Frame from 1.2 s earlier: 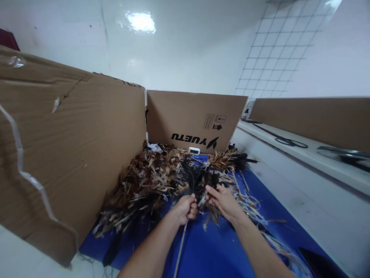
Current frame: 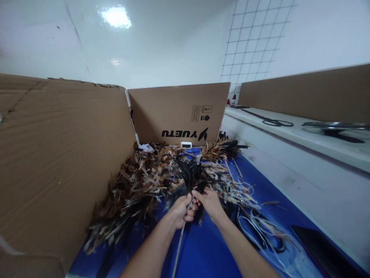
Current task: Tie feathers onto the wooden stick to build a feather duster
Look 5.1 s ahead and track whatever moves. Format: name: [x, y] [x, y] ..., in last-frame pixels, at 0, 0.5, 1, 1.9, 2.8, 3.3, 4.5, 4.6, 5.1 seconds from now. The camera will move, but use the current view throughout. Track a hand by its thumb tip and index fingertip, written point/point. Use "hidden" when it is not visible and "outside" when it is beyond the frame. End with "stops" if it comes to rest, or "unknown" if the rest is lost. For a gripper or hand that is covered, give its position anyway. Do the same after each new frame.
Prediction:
wooden stick with black feather bunch: [190, 185] [191, 185] [196, 189] [197, 184] [195, 186] [181, 180] stops
left hand: [193, 192]/[197, 203] [194, 193]/[194, 202] [198, 195]/[196, 204] [200, 194]/[197, 204] [198, 197]/[196, 205] [185, 187]/[184, 192] stops
right hand: [191, 190]/[194, 193] [193, 189]/[198, 190] [213, 179]/[213, 182] [197, 187]/[190, 197] [195, 190]/[198, 201] [214, 207]/[210, 207] [215, 195]/[215, 191] [215, 195]/[212, 195] [213, 200]/[207, 196]

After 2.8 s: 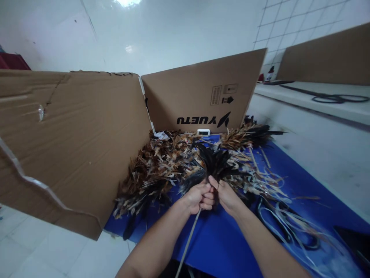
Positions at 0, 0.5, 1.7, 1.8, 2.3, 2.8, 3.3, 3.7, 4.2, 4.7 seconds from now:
wooden stick with black feather bunch: [210, 173] [195, 166] [196, 166] stops
left hand: [213, 184]/[211, 191] [199, 173]/[198, 178] stops
right hand: [209, 176]/[213, 187] [231, 195]/[226, 194] [234, 183]/[233, 179] [233, 183]/[230, 183] [230, 188]/[223, 183] [238, 178]/[230, 173] [232, 180]/[228, 178] [252, 176]/[245, 173] [265, 166]/[256, 164] [251, 158]/[250, 160]

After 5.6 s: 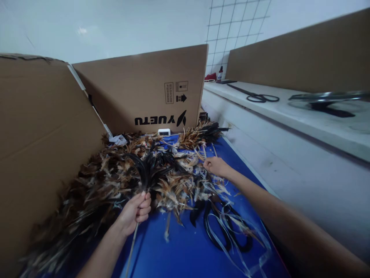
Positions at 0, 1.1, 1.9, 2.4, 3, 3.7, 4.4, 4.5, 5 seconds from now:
wooden stick with black feather bunch: [145, 185] [147, 187] [143, 187] [141, 188] [139, 188] [136, 187] [134, 183] stops
white plastic string: [223, 212] [218, 199] [215, 210] [198, 237] [176, 237] [173, 233] [196, 210] [200, 207] [213, 196]
left hand: [147, 192]/[147, 199] [148, 193]/[148, 201] [145, 194]/[146, 200] [143, 195]/[144, 201] [142, 197]/[144, 203] [138, 199]/[139, 204] [137, 193]/[136, 200] stops
right hand: [207, 167]/[205, 170] [199, 163]/[200, 164] [206, 137]/[211, 134] [175, 180]/[172, 173] [147, 221]/[131, 206] [161, 204]/[158, 197] [223, 210]/[224, 208] [234, 207]/[234, 205] [270, 190]/[268, 184]

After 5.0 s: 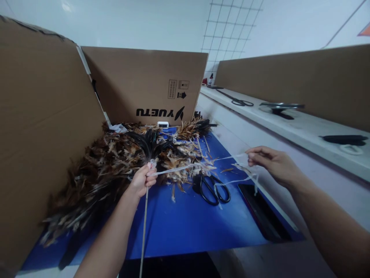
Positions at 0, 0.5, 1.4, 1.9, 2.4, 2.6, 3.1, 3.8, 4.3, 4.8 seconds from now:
wooden stick with black feather bunch: [150, 156] [148, 157] [148, 158] [148, 158] [149, 158] [149, 158] [148, 157] [151, 159] [157, 162] [161, 166]
white plastic string: [214, 161] [224, 146] [202, 158] [197, 160] [190, 177] [190, 176] [195, 175] [218, 181] [187, 191] [186, 194]
left hand: [152, 163]/[151, 169] [152, 163]/[150, 169] [152, 163]/[151, 168] [152, 162]/[151, 168] [152, 163]/[151, 168] [152, 163]/[151, 168] [152, 163]/[151, 168] [154, 164]/[154, 169] [159, 167]/[159, 173] [164, 170]/[165, 178]
right hand: [248, 155]/[247, 154] [287, 122]/[294, 116] [227, 130]/[226, 127] [216, 150]/[214, 150] [206, 176]/[199, 178] [205, 174]/[197, 175] [210, 163]/[208, 165] [233, 136]/[232, 134] [172, 173]/[174, 176] [167, 174]/[170, 175]

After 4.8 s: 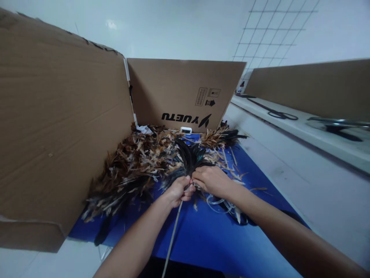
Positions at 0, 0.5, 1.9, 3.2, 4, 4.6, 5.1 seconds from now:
wooden stick with black feather bunch: [189, 171] [201, 178] [223, 207] [231, 203] [192, 191] [218, 255] [206, 219]
white plastic string: [215, 204] [221, 210] [255, 224] [276, 257] outside [276, 226] [253, 276]
left hand: [192, 175]/[191, 183] [205, 183]/[201, 190] [224, 219]/[217, 222] [226, 221]/[219, 230] [181, 205]/[181, 205] [203, 260]/[197, 257] [205, 243]/[194, 236]
right hand: [194, 180]/[196, 182] [208, 189]/[210, 190] [255, 204]/[248, 205] [220, 206]/[212, 209] [262, 238]/[257, 245] [246, 192]/[234, 191] [192, 224]/[192, 229]

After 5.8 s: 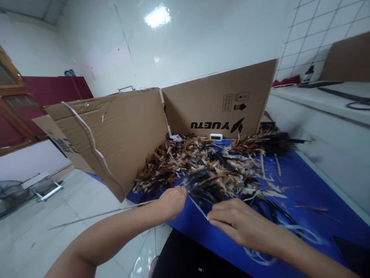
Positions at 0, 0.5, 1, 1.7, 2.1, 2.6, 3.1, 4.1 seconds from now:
wooden stick with black feather bunch: [191, 189] [203, 227] [187, 189] [186, 180] [194, 183] [200, 184] [206, 183] [206, 183]
white plastic string: [251, 253] [234, 203] [228, 231] [235, 237] [232, 246] [241, 252] [242, 255] [237, 242]
left hand: [178, 201]/[182, 196] [191, 230]/[193, 223] [183, 197]/[183, 204] [185, 185]/[187, 190] [193, 186]/[192, 192] [200, 187]/[197, 194] [205, 194]/[203, 194] [200, 189]/[203, 195]
right hand: [212, 218]/[217, 229] [197, 178]/[199, 182] unknown

